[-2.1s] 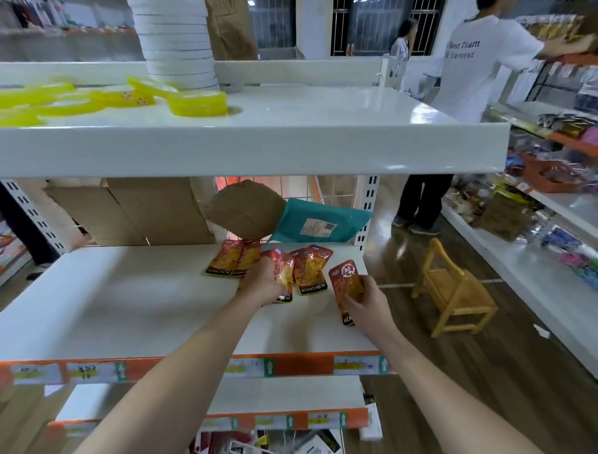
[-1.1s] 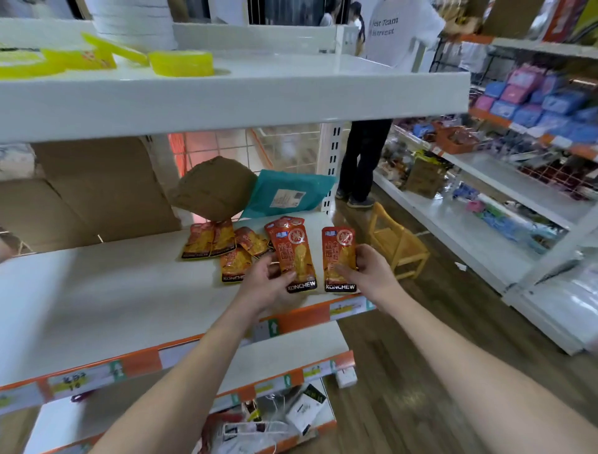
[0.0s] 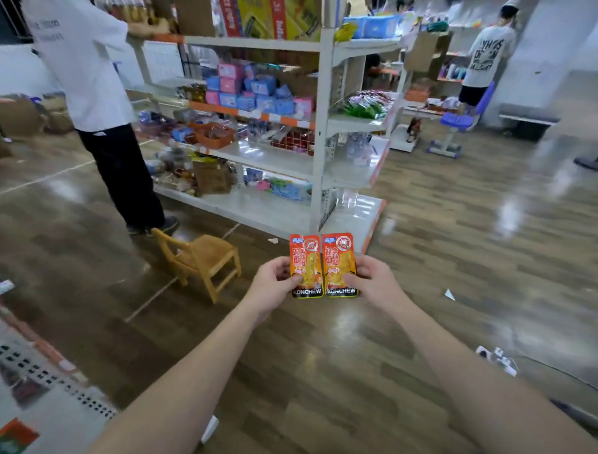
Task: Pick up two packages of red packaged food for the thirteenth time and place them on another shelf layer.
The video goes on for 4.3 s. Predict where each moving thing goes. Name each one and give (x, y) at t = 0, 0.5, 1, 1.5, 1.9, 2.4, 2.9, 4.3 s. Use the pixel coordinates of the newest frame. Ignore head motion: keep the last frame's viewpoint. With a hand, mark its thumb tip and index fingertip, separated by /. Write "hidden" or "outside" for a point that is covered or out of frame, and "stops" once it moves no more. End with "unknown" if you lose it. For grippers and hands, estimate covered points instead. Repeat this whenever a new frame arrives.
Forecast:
red KONCHEW snack packet: (306, 266) (375, 220) (408, 186) (441, 165) (441, 150) (435, 131) (430, 116) (373, 81)
red KONCHEW snack packet: (339, 265) (403, 227) (431, 194) (460, 168) (458, 151) (449, 131) (440, 116) (378, 79)
left hand: (300, 279)/(300, 265) (369, 230)/(373, 218) (403, 193)/(404, 184) (437, 171)/(437, 164) (438, 155)/(436, 150) (433, 134)/(432, 131) (430, 120)/(428, 116) (375, 81)/(369, 74)
right hand: (344, 280)/(344, 269) (405, 237)/(406, 230) (432, 200)/(434, 196) (462, 172)/(465, 167) (461, 155)/(462, 150) (452, 134)/(453, 130) (443, 118)/(443, 116) (378, 84)/(378, 80)

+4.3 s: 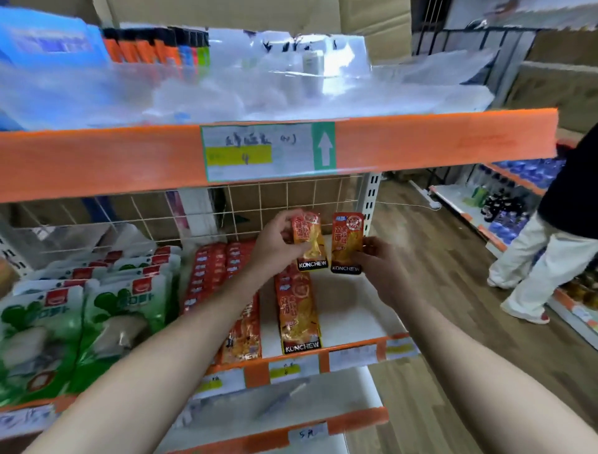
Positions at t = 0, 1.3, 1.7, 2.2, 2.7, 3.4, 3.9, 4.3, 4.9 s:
red KONCHEW snack packet: (309, 241) (316, 253) (317, 250) (310, 239) (310, 239) (310, 239) (310, 239) (310, 239) hidden
red KONCHEW snack packet: (347, 243) (357, 241) (353, 241) (322, 249) (314, 258) (315, 257) (319, 259) (319, 259) hidden
left hand: (308, 247)/(301, 214) (326, 260)/(318, 239) (324, 244)/(317, 225) (297, 278)/(297, 262) (298, 296)/(296, 282) (296, 292)/(292, 279) (235, 314)/(219, 297) (25, 423)/outside outside
right hand: (349, 256)/(351, 244) (362, 249)/(364, 240) (357, 250)/(361, 240) (325, 247)/(327, 247) (315, 264)/(321, 245) (317, 257)/(325, 243) (263, 282)/(261, 258) (52, 395)/(53, 347) outside

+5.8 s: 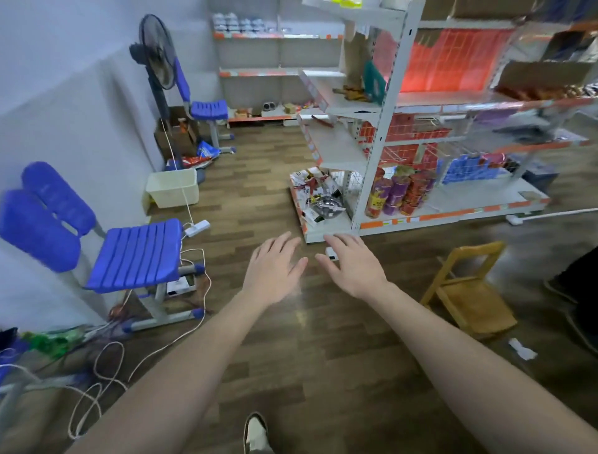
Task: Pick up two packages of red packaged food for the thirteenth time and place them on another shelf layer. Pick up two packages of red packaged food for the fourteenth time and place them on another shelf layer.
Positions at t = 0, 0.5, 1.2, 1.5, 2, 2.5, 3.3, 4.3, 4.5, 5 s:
red KONCHEW snack packet: hidden hidden (359, 98) (359, 98) (359, 98) (359, 98) (356, 101) (355, 98) (354, 95) (343, 91)
left hand: (305, 257)/(298, 237) (274, 167)/(273, 157) (276, 109)/(275, 111) (280, 99)/(280, 97) (292, 83)/(296, 87) (320, 84)/(326, 83) (350, 87)/(351, 86) (342, 88)/(349, 87) (338, 86)/(344, 85) (335, 93)/(346, 92)
right hand: (319, 253)/(328, 235) (286, 168)/(295, 158) (284, 115)/(289, 113) (287, 99)/(293, 97) (310, 86)/(317, 87) (341, 94)/(354, 91) (347, 98)/(360, 97) (348, 95)/(357, 93) (346, 94)/(353, 90) (336, 88)/(343, 86)

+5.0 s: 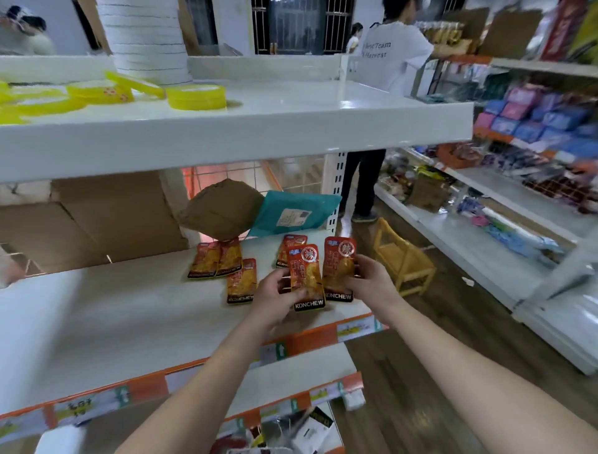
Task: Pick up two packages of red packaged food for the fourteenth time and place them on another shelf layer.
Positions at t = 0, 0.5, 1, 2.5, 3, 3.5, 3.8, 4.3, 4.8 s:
red KONCHEW snack packet: (306, 277) (442, 293) outside outside outside outside outside outside outside
red KONCHEW snack packet: (339, 269) (485, 304) outside outside outside outside outside outside outside
left hand: (307, 290)/(290, 268) (439, 308)/(439, 289) outside outside outside outside outside outside outside
right hand: (335, 279)/(336, 262) (488, 323)/(489, 306) outside outside outside outside outside outside outside

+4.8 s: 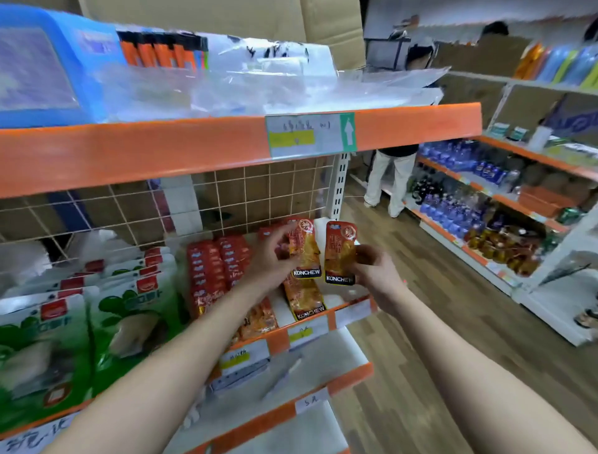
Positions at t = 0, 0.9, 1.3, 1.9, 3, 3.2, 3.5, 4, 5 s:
red KONCHEW snack packet: (304, 248) (307, 235) (303, 242) (304, 243) (297, 228) stops
red KONCHEW snack packet: (340, 253) (351, 224) (348, 225) (346, 226) (317, 246) (317, 246) (319, 247) (319, 247) (328, 246)
left hand: (302, 257)/(298, 224) (316, 234)/(305, 211) (311, 240)/(297, 217) (311, 239)/(297, 216) (311, 273)/(298, 263) (308, 273)/(296, 263) (311, 271)/(296, 262) (307, 274)/(295, 261) (301, 271)/(288, 266)
right hand: (346, 271)/(342, 258) (344, 234)/(339, 230) (341, 237)/(337, 228) (339, 236)/(337, 226) (307, 236)/(320, 243) (301, 235)/(312, 243) (300, 237)/(308, 239) (300, 237)/(305, 232) (313, 238)/(316, 232)

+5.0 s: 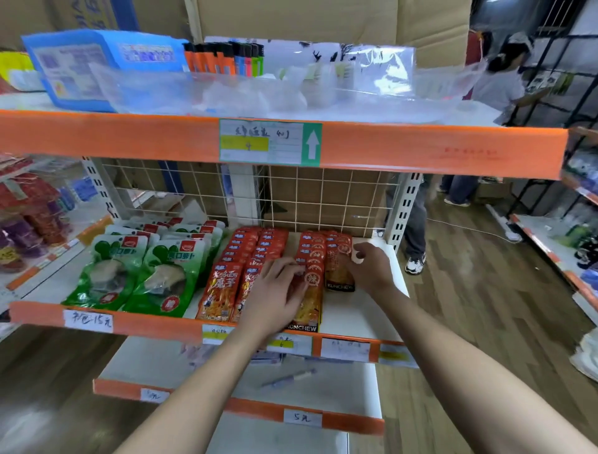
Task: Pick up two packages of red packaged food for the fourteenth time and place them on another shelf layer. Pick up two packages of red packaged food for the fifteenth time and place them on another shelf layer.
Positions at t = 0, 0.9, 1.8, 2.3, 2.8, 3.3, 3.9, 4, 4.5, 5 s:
red KONCHEW snack packet: (339, 268) (276, 273) hidden hidden hidden hidden hidden hidden hidden hidden
left hand: (305, 282)/(301, 273) (11, 303)/(8, 277) outside outside outside outside outside outside outside outside
right hand: (342, 255)/(352, 251) (39, 290)/(57, 261) outside outside outside outside outside outside outside outside

